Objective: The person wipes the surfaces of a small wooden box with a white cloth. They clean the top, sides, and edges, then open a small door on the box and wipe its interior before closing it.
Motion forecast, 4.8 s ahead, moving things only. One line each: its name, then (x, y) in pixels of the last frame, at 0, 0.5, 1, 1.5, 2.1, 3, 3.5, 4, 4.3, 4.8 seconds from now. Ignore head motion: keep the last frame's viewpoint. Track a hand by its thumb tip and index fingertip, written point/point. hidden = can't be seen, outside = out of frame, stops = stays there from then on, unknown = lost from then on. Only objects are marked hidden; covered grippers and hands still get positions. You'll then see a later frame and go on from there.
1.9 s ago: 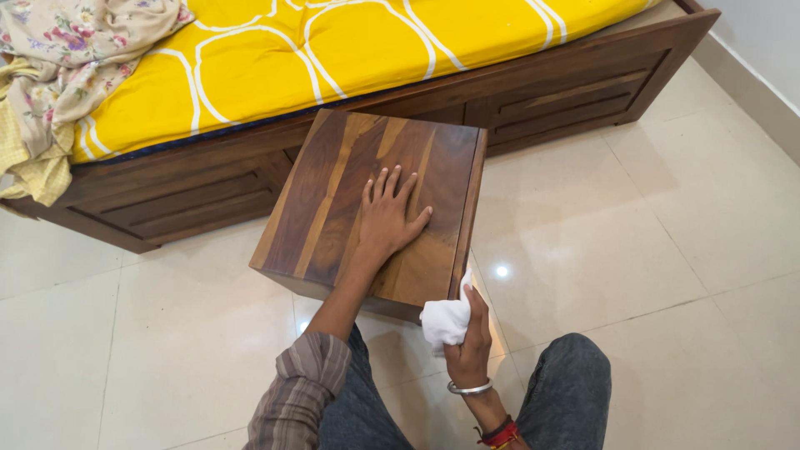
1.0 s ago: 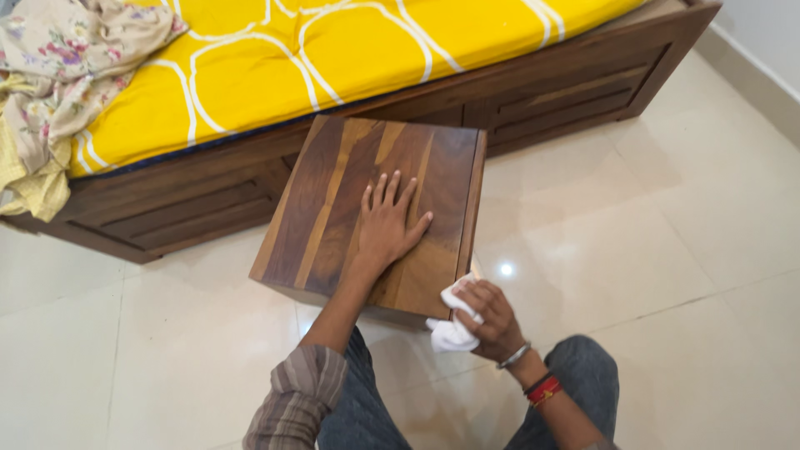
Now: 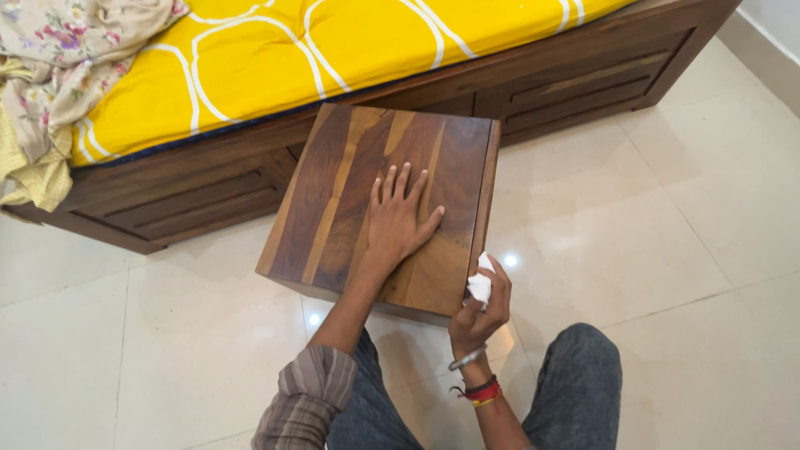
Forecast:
white cloth: (481, 284) (490, 280) (657, 236) (685, 190) (690, 163) (679, 145) (681, 119) (556, 131) (562, 130) (555, 134)
slatted wooden box door: (485, 215) (484, 209) (554, 205) (564, 180) (571, 164) (573, 153) (572, 138) (581, 127) (592, 125) (589, 119)
left hand: (441, 209)/(423, 168) (444, 210)/(422, 169) (441, 215)/(430, 171) (442, 214)/(435, 171) (490, 144)/(476, 104) (513, 114)/(498, 109) (507, 109)/(493, 109) (513, 112)/(490, 113) (516, 105)/(510, 108) (516, 100)/(516, 100)
right hand: (482, 293)/(480, 266) (496, 279)/(489, 266) (678, 228)/(660, 234) (658, 193)/(676, 173) (666, 165)/(680, 145) (669, 156)/(675, 134) (665, 133)/(672, 108) (542, 144)/(565, 117) (562, 138)/(585, 119) (559, 140)/(565, 123)

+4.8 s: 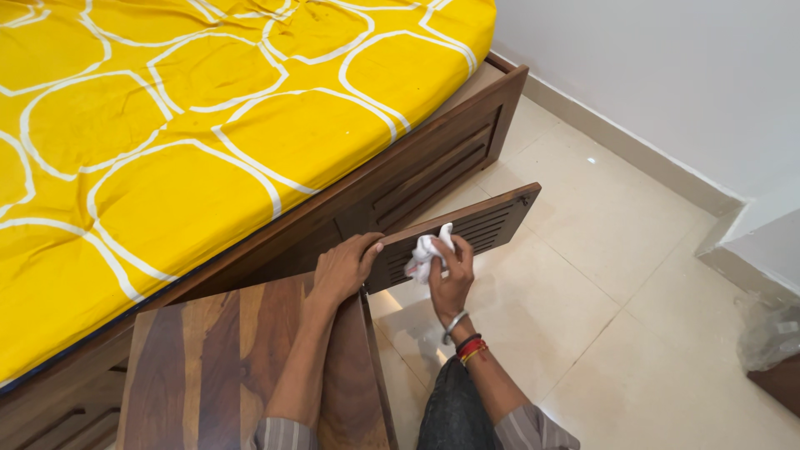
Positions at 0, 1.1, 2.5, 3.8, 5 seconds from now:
white cloth: (430, 252) (503, 226) (422, 263) (414, 277) (486, 240)
right hand: (436, 256)/(435, 240) (506, 219)/(515, 211) (420, 272)/(425, 255) (410, 278)/(422, 264) (490, 238)/(501, 229)

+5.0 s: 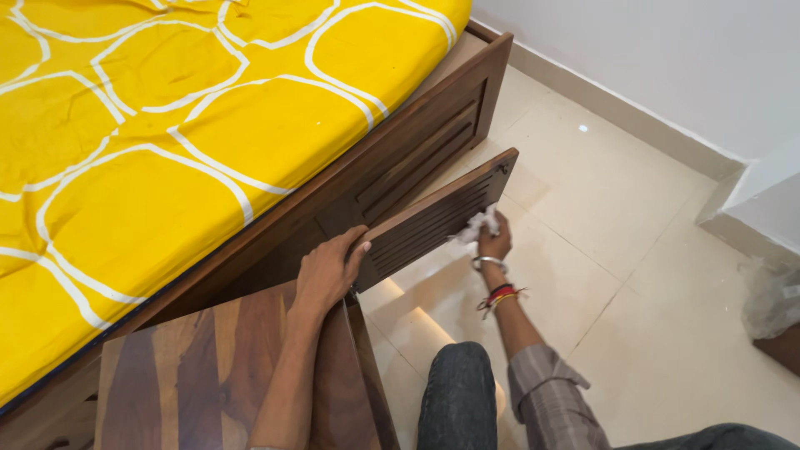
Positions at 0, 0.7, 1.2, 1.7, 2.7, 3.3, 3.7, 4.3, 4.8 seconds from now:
white cloth: (479, 226) (480, 218) (483, 200) (404, 261) (414, 244) (396, 257) (477, 226) (379, 282) (474, 229)
right hand: (483, 223)/(495, 213) (482, 220)/(492, 206) (486, 201)/(497, 185) (402, 269)/(412, 245) (414, 248)/(415, 229) (393, 270)/(400, 243) (483, 226)/(501, 212) (387, 290)/(385, 272) (465, 237)/(481, 223)

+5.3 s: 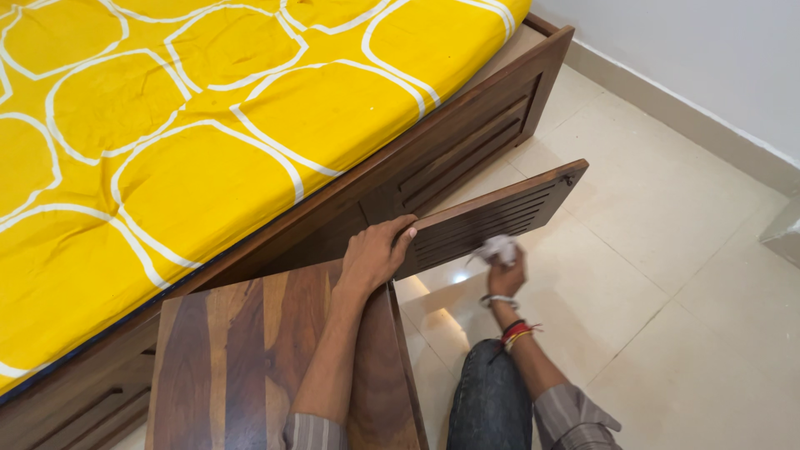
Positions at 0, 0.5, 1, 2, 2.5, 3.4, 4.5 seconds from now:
white cloth: (496, 250) (439, 269) (534, 232) (510, 180) (449, 236) (392, 234) (460, 388)
slatted wooden box door: (488, 220) (485, 214) (488, 222) (477, 234) (503, 267) (510, 287) (431, 388)
left hand: (413, 230)/(412, 218) (411, 229)/(410, 218) (412, 231)/(411, 220) (401, 226)/(407, 226) (382, 211)/(401, 216) (352, 228)/(357, 221) (395, 260)/(388, 252)
right hand: (496, 253)/(513, 243) (432, 278)/(463, 262) (539, 230)/(549, 223) (503, 202)/(500, 185) (437, 257)/(427, 245) (383, 260)/(366, 247) (452, 395)/(444, 371)

